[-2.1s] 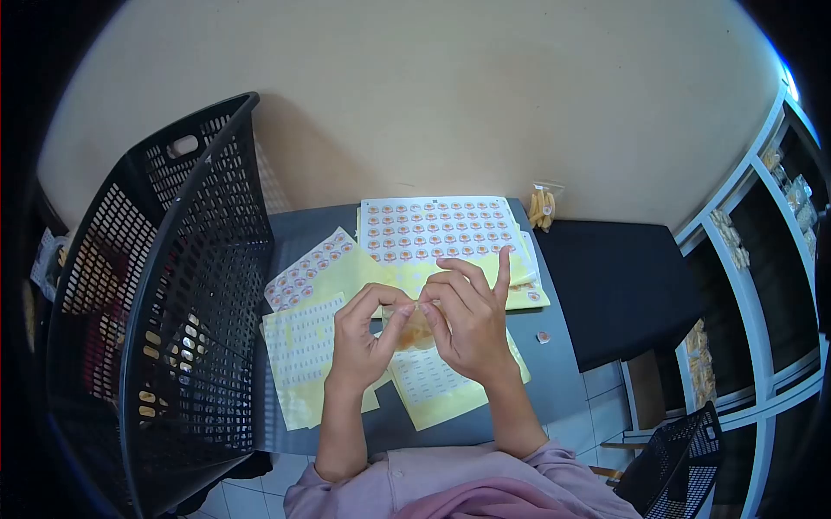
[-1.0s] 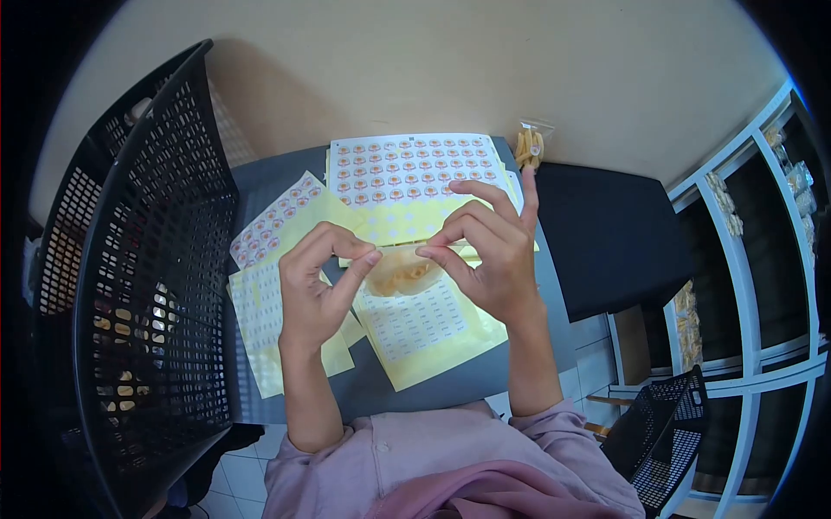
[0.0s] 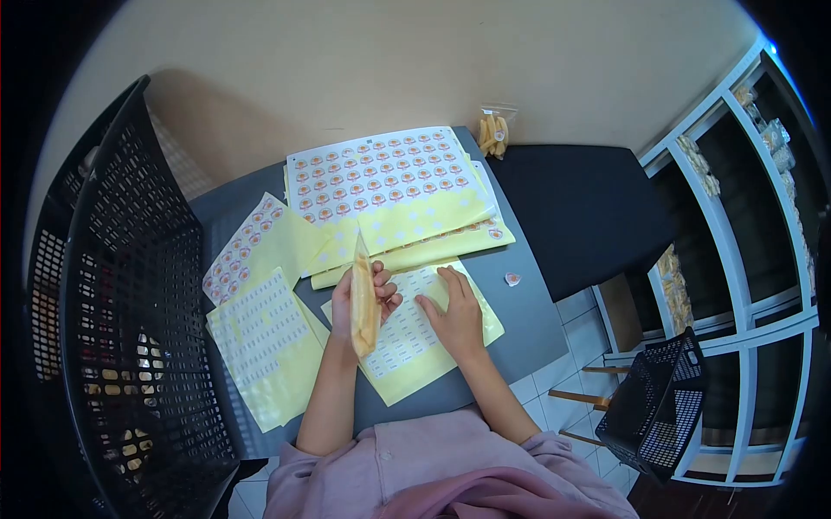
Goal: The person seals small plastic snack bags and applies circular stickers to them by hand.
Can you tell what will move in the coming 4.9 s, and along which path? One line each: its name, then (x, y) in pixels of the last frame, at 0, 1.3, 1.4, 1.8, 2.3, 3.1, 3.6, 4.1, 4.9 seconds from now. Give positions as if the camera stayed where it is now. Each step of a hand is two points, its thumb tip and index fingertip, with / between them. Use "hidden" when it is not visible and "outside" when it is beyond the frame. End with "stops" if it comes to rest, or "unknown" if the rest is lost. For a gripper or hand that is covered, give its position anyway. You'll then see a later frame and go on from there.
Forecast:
small clear zip bag of snack sticks: (364, 301) (372, 301) (372, 301) (381, 302) (407, 295) (396, 275) (372, 277) (215, 322) (230, 320)
small white rectangular label: hidden hidden hidden (443, 281) (393, 267) (368, 269) (330, 255) hidden hidden
left hand: (356, 264)/(374, 268) (364, 266)/(382, 268) (364, 267)/(382, 268) (368, 269)/(387, 268) (402, 286)/(383, 259) (403, 293)/(381, 257) (365, 274)/(340, 248) (188, 308)/(219, 276) (203, 297)/(222, 285)
right hand: (424, 298)/(444, 272) (435, 290)/(443, 278) (436, 289)/(443, 280) (445, 282)/(447, 281) (403, 271)/(408, 263) (377, 268)/(390, 257) (384, 243)/(405, 224) (253, 268)/(244, 258) (242, 272)/(238, 266)

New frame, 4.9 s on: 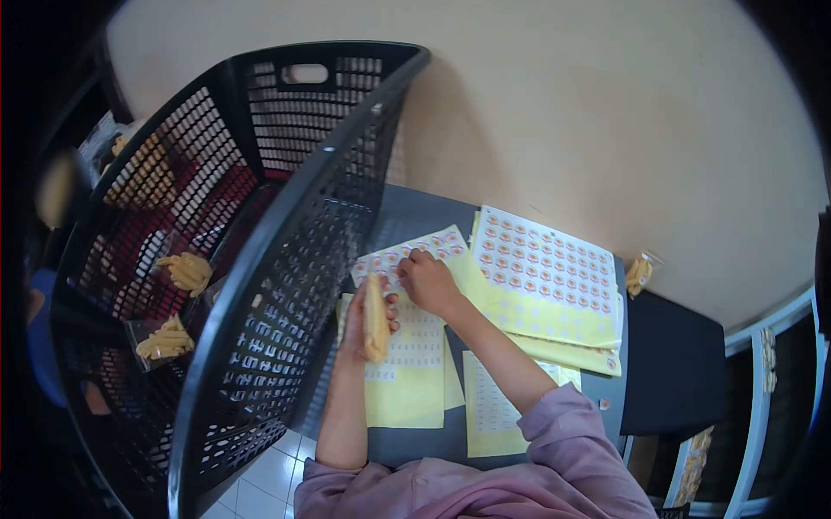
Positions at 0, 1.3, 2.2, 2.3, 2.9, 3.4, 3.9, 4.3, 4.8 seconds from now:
small clear zip bag of snack sticks: (375, 315) (383, 311) (446, 347) (448, 359) (413, 475) outside outside (196, 472) (173, 443)
small white rectangular label: hidden hidden (418, 288) (416, 305) (396, 428) (338, 514) (243, 504) (178, 445) (161, 421)
round red and white logo sticker: hidden (411, 286) (511, 265) (541, 288) (427, 489) outside outside (198, 482) (175, 453)
left hand: (362, 280)/(385, 281) (368, 276)/(393, 286) (433, 339)/(424, 285) (438, 361)/(426, 297) (421, 491)/(410, 437) outside outside/(254, 511) (187, 484)/(173, 442) (139, 331)/(132, 320)
right hand: (406, 281)/(404, 273) (417, 288)/(411, 280) (460, 317)/(515, 278) (478, 330)/(539, 298) (446, 487)/(451, 484) outside outside (202, 485)/(193, 474) (180, 457)/(172, 446)

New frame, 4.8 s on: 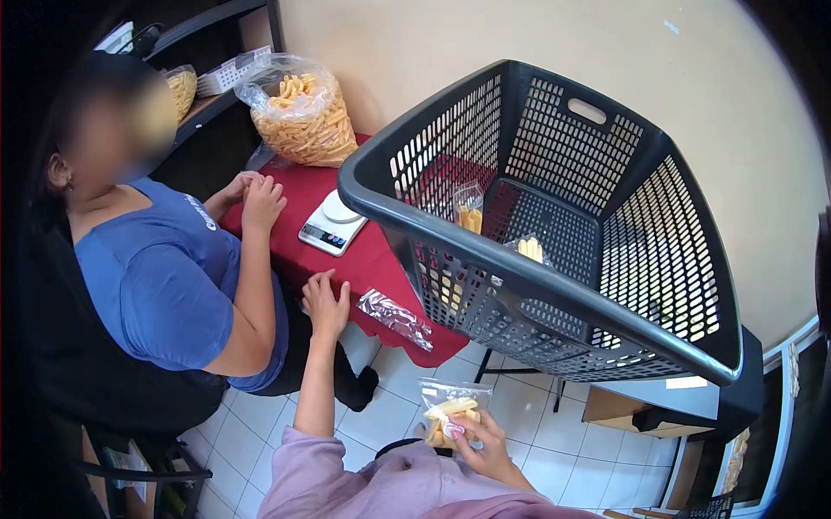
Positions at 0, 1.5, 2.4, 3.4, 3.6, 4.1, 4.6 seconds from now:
small clear zip bag of snack sticks: (452, 416) (437, 395) (441, 390) (438, 394) (439, 393) stops
small white rectangular label: (428, 392) (415, 370) (420, 365) (417, 369) (416, 368) (418, 366) (424, 369)
round red and white logo sticker: (453, 429) (437, 408) (440, 402) stops
left hand: (347, 286)/(332, 271) (334, 258)/(328, 238) unknown
right hand: (458, 433)/(453, 419) (441, 412)/(436, 397) (443, 407)/(440, 391) (441, 410)/(437, 395) (442, 409)/(438, 395) stops

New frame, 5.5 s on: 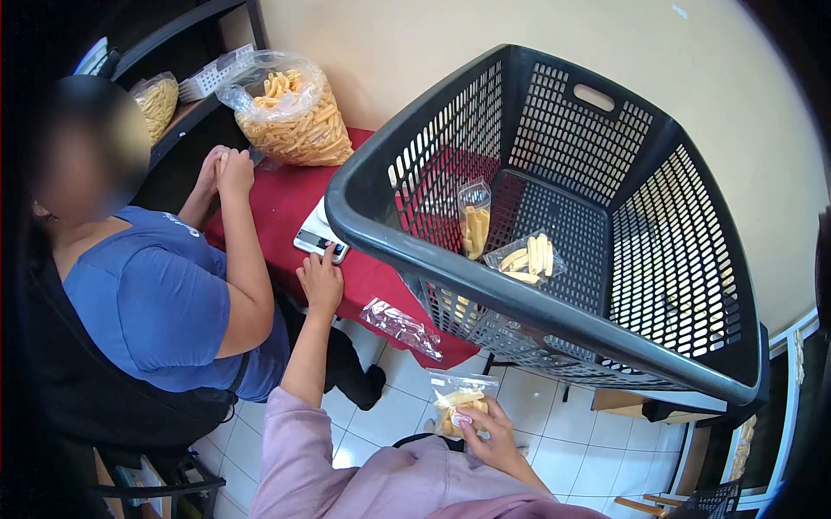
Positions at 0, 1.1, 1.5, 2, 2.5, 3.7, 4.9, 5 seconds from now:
small white rectangular label: (438, 381) (439, 385) (436, 386) (442, 385) (445, 381) (435, 383) (423, 392) (423, 391)
right hand: (463, 423)/(460, 409) (464, 426)/(461, 414) (462, 427)/(459, 413) (466, 426)/(463, 412) (469, 422)/(465, 409) (460, 426)/(460, 409) (449, 434)/(448, 418) (449, 434)/(448, 418)

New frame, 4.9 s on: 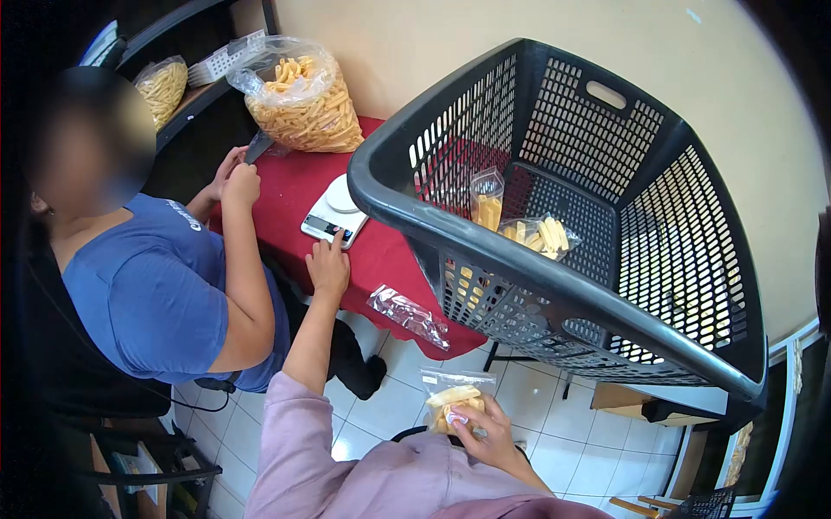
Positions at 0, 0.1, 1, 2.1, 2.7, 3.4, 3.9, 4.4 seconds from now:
small clear zip bag of snack sticks: (456, 404) (456, 403) (455, 402) (468, 410) (456, 405) (451, 406) (469, 410) (473, 408)
small white rectangular label: (430, 380) (430, 380) (430, 379) (443, 386) (431, 381) (426, 382) (447, 384) (450, 382)
left hand: (342, 255)/(340, 232) (341, 255)/(339, 232) (341, 254)/(335, 230) (341, 254)/(334, 230) (340, 255)/(339, 231) (342, 253)/(338, 241) (323, 241)/(291, 224) (331, 252)/(299, 225)

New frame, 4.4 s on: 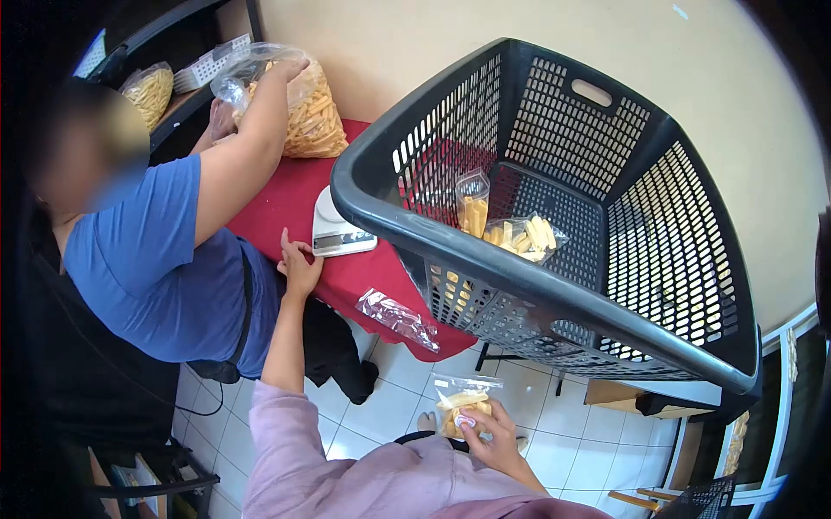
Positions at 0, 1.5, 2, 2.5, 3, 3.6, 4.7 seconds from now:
small white rectangular label: (441, 384) (446, 377) (451, 378) (458, 390) (452, 386) (450, 377) (442, 374)
left hand: (319, 257)/(286, 231) (347, 235)/(298, 247) (354, 233)/(300, 244) (357, 255)/(317, 245) (373, 255)/(353, 236) (373, 258)/(355, 240) (384, 268)/(358, 242)

